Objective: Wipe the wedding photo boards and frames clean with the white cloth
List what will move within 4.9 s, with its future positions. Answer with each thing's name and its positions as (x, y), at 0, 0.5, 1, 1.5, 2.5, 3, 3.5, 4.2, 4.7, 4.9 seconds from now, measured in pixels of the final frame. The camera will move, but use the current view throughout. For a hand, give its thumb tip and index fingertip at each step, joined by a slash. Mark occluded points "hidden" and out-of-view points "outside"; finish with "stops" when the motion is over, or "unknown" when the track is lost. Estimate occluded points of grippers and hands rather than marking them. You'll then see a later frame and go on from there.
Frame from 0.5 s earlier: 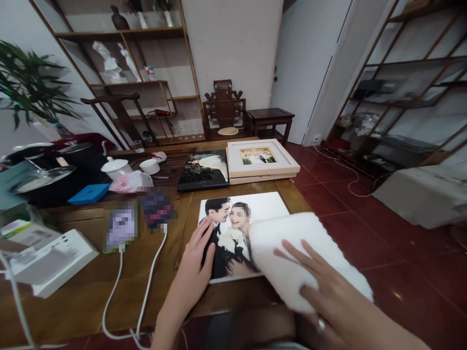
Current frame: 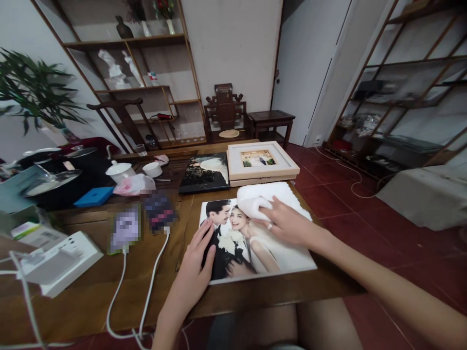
white cloth: (270, 202) (276, 274) (254, 202) (267, 272) (265, 278) (270, 217) (267, 264) (225, 205) (262, 201) (281, 208)
left hand: (215, 245)/(218, 224) (215, 245)/(217, 224) (214, 246)/(217, 224) (212, 245)/(217, 223) (212, 246)/(217, 224) (212, 244)/(217, 223) (213, 244)/(212, 221) (222, 250)/(222, 233) (221, 250)/(222, 229) (220, 250)/(220, 227)
right hand: (260, 220)/(253, 219) (262, 338)/(263, 323) (246, 222)/(238, 220) (257, 344)/(255, 327) (252, 341)/(254, 339) (249, 237)/(245, 230) (258, 332)/(249, 315) (212, 228)/(210, 229) (255, 215)/(250, 216) (277, 228)/(271, 230)

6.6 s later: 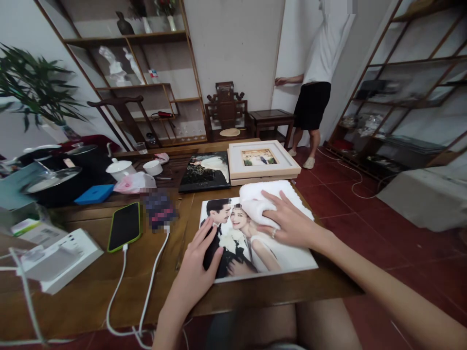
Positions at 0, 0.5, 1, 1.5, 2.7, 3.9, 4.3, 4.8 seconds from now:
white cloth: (272, 203) (292, 280) (262, 202) (276, 279) (273, 231) (262, 209) (225, 203) (282, 207)
left hand: (221, 247)/(220, 225) (221, 248)/(220, 224) (220, 247)/(220, 225) (217, 244)/(217, 222) (215, 245)/(220, 223) (220, 245)/(225, 230) stops
right hand: (261, 227)/(263, 224) (290, 333)/(286, 341) (255, 222)/(247, 221) (268, 332)/(265, 332) (268, 260)/(257, 254) (258, 227)/(254, 229) (215, 221)/(214, 223) (279, 223)/(274, 222)

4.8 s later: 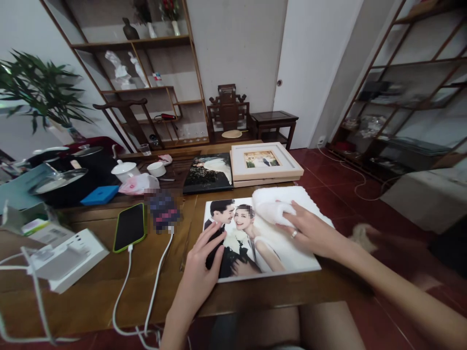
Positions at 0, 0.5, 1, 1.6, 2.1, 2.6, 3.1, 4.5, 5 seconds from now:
white cloth: (286, 208) (311, 267) (276, 196) (298, 251) (276, 198) (304, 267) (268, 199) (270, 250) (257, 224)
left hand: (223, 246)/(230, 232) (224, 247)/(222, 224) stops
right hand: (283, 224)/(278, 223) (331, 319)/(325, 325) (269, 208)/(267, 209) (306, 292)/(291, 290) (267, 210)/(268, 214) (321, 324)/(308, 325) (258, 212)/(252, 213) (258, 294)/(247, 282) (248, 253)/(240, 244)

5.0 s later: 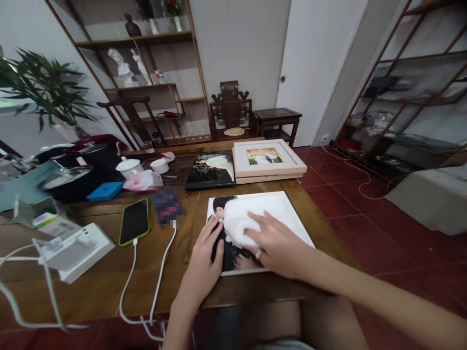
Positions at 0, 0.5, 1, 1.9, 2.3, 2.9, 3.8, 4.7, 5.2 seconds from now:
white cloth: (259, 220) (262, 223) (300, 222) (298, 236) (248, 202) (262, 198) (292, 215) (302, 250) (277, 189)
left hand: (222, 240)/(227, 221) (222, 240)/(226, 220) (222, 241)/(226, 221) (229, 243)/(232, 226) (229, 243)/(233, 228) (228, 244)/(234, 229) (229, 243)/(234, 229) (228, 243)/(228, 223) (227, 242)/(229, 224)
right hand: (250, 248)/(242, 239) (251, 256)/(240, 247) (296, 240)/(288, 241) (301, 263)/(284, 259) (234, 213)/(233, 217) (259, 212)/(257, 212) (286, 232)/(283, 236) (321, 285)/(301, 279) (274, 197)/(275, 203)

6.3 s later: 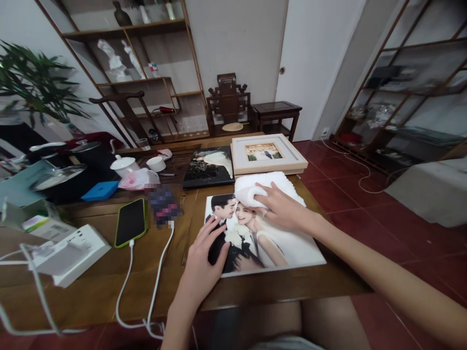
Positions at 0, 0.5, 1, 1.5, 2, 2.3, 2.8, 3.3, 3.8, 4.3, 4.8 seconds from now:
white cloth: (267, 193) (306, 283) (260, 197) (284, 266) (257, 208) (251, 199) (284, 267) (262, 207) (271, 278) (237, 199) (252, 197)
left hand: (226, 244)/(230, 228) (226, 243)/(228, 226) (226, 244)/(226, 224) (221, 239)/(225, 222) (220, 240)/(224, 222) (218, 239)/(223, 219) (217, 239)/(223, 220) (215, 237)/(219, 215) (216, 239)/(215, 213) (226, 243)/(233, 230) (226, 244)/(231, 229)
right hand: (262, 208)/(251, 209) (294, 328)/(287, 336) (251, 213)/(242, 213) (268, 320)/(261, 307) (249, 228)/(241, 224) (241, 220)/(233, 218) (291, 318)/(281, 319) (255, 232)/(244, 227) (258, 330)/(260, 332) (231, 213)/(236, 219) (251, 211)/(248, 213)

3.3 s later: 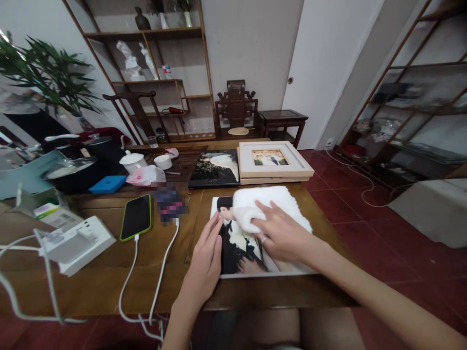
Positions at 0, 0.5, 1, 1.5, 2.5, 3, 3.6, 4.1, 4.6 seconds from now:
white cloth: (269, 211) (275, 282) (245, 201) (259, 200) (296, 223) (287, 204) (308, 263) (278, 196) (313, 287)
left hand: (221, 237)/(226, 216) (223, 238)/(222, 213) (232, 244)/(238, 232) stops
right hand: (260, 235)/(249, 229) (261, 333)/(262, 336) (238, 214)/(242, 221) (257, 214)/(254, 216) (295, 245)/(292, 248) (283, 217)/(283, 222) (325, 309)/(298, 300) (272, 206)/(269, 211) (329, 338)/outside

